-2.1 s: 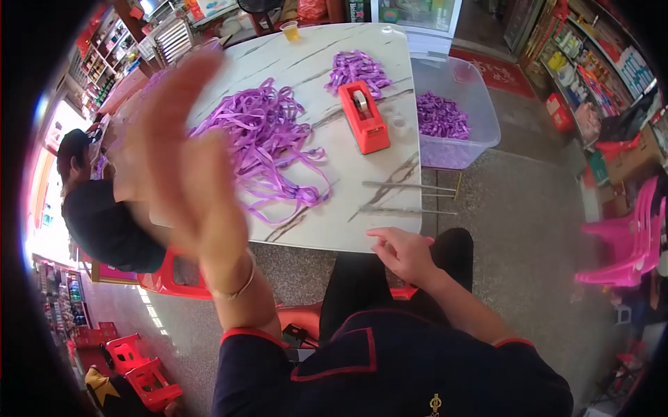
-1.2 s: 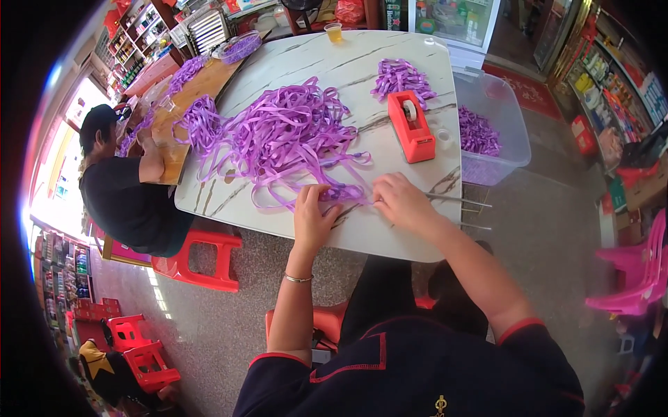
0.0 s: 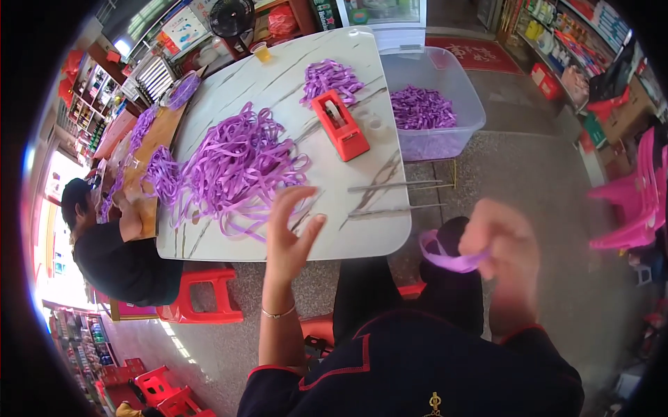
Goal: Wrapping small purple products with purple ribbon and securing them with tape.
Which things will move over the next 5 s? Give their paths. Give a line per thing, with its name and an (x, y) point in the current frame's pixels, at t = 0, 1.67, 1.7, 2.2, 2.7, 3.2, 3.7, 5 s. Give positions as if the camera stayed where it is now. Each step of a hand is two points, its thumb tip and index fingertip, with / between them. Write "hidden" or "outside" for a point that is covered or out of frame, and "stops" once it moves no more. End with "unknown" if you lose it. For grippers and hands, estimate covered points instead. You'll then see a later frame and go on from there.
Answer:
purple ribbon loop: (451, 259) (459, 227) (459, 226) (457, 234) (472, 241) (458, 260) (441, 262) (443, 263)
left hand: (325, 219)/(312, 193) (444, 214)/(455, 225) (440, 209)/(452, 221) (393, 205)/(400, 221) (404, 249)/(401, 264) (421, 258)/(421, 256) (416, 267)/(416, 263) (413, 265)/(422, 257)
right hand: (488, 244)/(475, 247) (440, 267)/(431, 269) (440, 271)/(432, 274) (490, 271)/(490, 265) (525, 234)/(522, 226) (483, 277)/(482, 272) (440, 270)/(433, 277) (444, 257)/(443, 287)

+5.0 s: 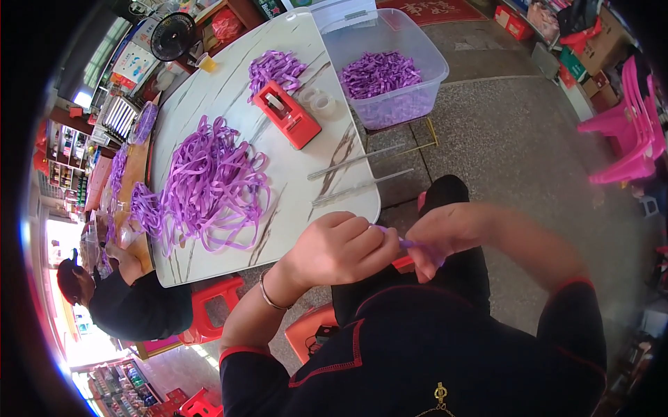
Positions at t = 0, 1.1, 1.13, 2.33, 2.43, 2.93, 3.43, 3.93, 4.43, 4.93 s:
purple ribbon loop: (403, 243) (406, 220) (407, 220) (391, 175) (390, 176) (406, 214) (413, 230) (413, 225) (416, 227) (426, 230)
left hand: (380, 246)/(385, 237) (393, 218)/(393, 234) (397, 219)/(395, 235) (384, 145)/(377, 144) (385, 149)/(377, 147) (383, 145)/(376, 145) (381, 143)/(373, 142) (382, 143)/(375, 143) stops
right hand: (411, 231)/(419, 264) (415, 224)/(420, 231) (417, 224)/(420, 233) (393, 168)/(387, 171) (397, 177)/(391, 181) (427, 282)/(425, 281) (436, 312)/(434, 309) (437, 306)/(436, 303) (442, 311)/(438, 307) (453, 320)/(445, 309)

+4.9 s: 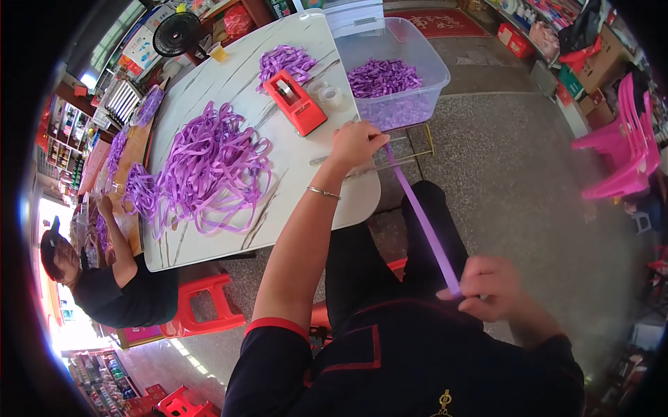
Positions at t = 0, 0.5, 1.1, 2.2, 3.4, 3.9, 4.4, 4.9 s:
purple ribbon loop: (423, 219) (379, 103) (394, 173) (387, 153) stops
left hand: (384, 139)/(378, 142) (373, 143)/(370, 145) (382, 142)/(380, 144) (373, 138)/(371, 140) (378, 162)/(387, 161) (383, 182)/(392, 174) (385, 190)/(398, 171) (387, 190)/(401, 170)
right hand: (451, 304)/(444, 291) (371, 42)/(358, 48) (386, 145)/(383, 156) (381, 127)/(375, 135) (397, 175)/(393, 181) (399, 175)/(397, 184) (317, 96)/(318, 99) (292, 97)/(297, 102)

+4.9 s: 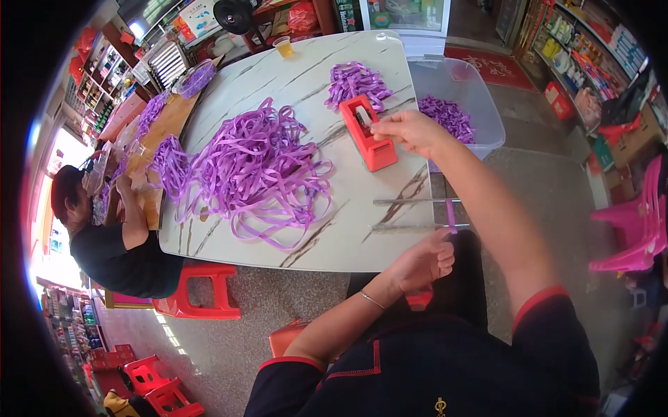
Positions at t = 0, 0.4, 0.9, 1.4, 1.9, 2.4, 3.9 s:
piece of clear tape: (369, 125) (381, 160) (425, 187) (447, 212) (446, 217) hidden hidden
right hand: (374, 130)/(376, 135) (385, 163)/(390, 165) (427, 183)/(434, 186) (449, 216)/(455, 212) (452, 213)/(470, 209) (437, 214)/(425, 210) (451, 216)/(445, 222)

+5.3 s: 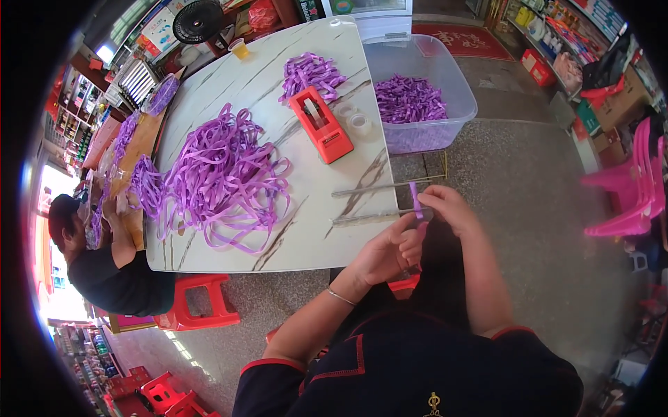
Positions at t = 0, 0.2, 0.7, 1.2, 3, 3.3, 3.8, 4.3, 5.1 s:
purple ribbon loop: hidden hidden hidden hidden hidden (273, 192) (308, 221) (359, 205) (445, 212)
left hand: (407, 237)/(425, 213) (406, 236)/(425, 212) (406, 235)/(427, 213) (406, 229)/(427, 216) (283, 169)/(274, 170) (292, 206)/(283, 205) (374, 255)/(378, 241) (281, 220)/(272, 198) (301, 214)/(299, 184)
right hand: (421, 195)/(421, 201) (420, 196)/(418, 200) (411, 195)/(403, 200) (420, 186)/(409, 194) (379, 251)/(371, 232) (378, 251)/(373, 233) (364, 208)/(349, 210) (438, 191)/(421, 184) (556, 215)/(495, 179)

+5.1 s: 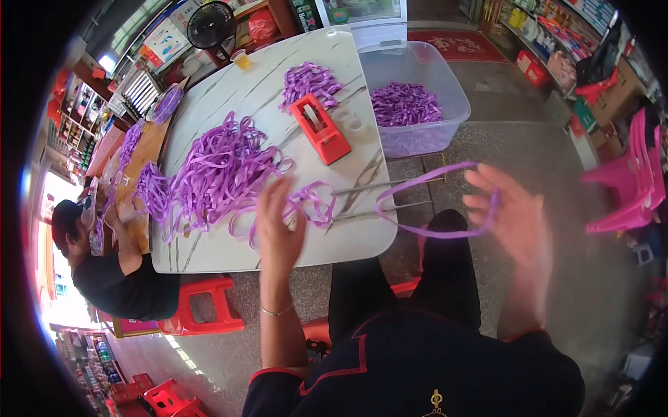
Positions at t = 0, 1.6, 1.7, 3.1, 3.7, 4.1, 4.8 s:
purple ribbon loop: (436, 200) (481, 174) (480, 173) (442, 228) (412, 262) (416, 247) (418, 239)
left hand: (303, 210)/(301, 181) (504, 122)/(507, 124) (502, 120)/(505, 122) (370, 234)/(373, 224) (386, 250)/(399, 243) (410, 240)/(409, 253) (410, 233)/(409, 235)
right hand: (543, 195)/(483, 168) (520, 144)/(502, 136) (507, 151)/(487, 141) (495, 238)/(501, 223) (424, 246)/(420, 276) (435, 240)/(434, 234) (435, 230)/(425, 245)

